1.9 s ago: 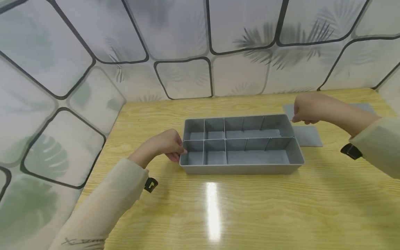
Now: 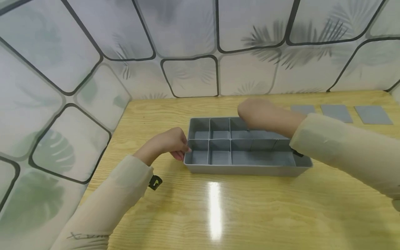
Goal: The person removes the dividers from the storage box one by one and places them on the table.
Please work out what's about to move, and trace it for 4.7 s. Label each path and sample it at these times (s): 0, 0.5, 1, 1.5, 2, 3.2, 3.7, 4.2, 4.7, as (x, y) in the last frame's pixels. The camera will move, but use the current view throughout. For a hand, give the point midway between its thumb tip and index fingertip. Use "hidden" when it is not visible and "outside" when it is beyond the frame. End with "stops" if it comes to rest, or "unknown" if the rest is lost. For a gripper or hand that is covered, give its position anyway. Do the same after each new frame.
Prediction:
gray square plastic divider: (231, 128) (231, 128) (231, 128) (230, 136) (229, 137) (229, 136) (230, 134) (229, 132) (238, 128)
right hand: (251, 121) (239, 124) (233, 133) (232, 135) (234, 135) (232, 131) (235, 125) (233, 123) unknown

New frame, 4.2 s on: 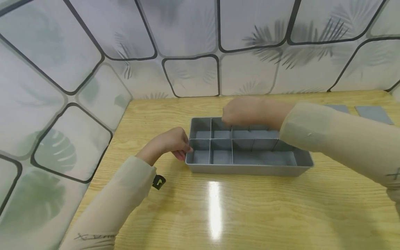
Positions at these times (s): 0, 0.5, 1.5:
gray square plastic divider: (231, 131) (240, 126) (259, 115)

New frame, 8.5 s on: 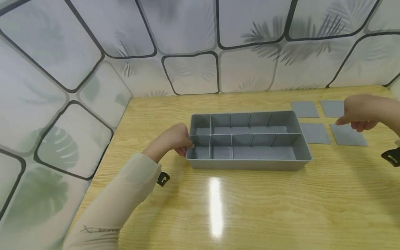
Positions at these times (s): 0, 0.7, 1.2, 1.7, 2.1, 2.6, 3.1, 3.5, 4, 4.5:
right hand: (342, 126) (319, 125) (300, 125) (285, 126) (273, 130) (259, 129) (248, 137) (244, 135) (232, 146) (233, 152)

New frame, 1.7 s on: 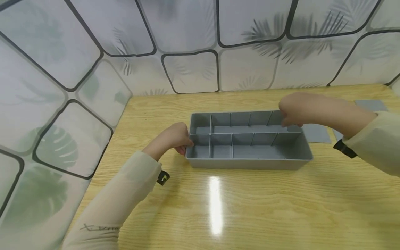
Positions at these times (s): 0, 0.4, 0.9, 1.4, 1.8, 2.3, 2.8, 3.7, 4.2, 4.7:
gray square plastic divider: (232, 146) (232, 146) (232, 146) (232, 146) (232, 146) (232, 146) (232, 154) stops
right hand: (285, 126) (273, 129) (259, 129) (248, 136) (244, 134) (232, 145) (233, 152) (234, 147) stops

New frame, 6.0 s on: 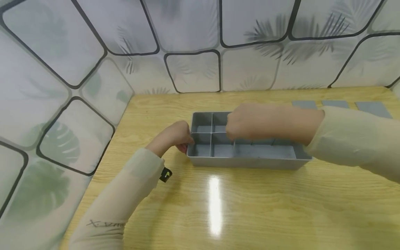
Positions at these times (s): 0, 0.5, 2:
gray square plastic divider: (235, 146) (243, 138) (275, 126)
right hand: (242, 132) (249, 130) (274, 120)

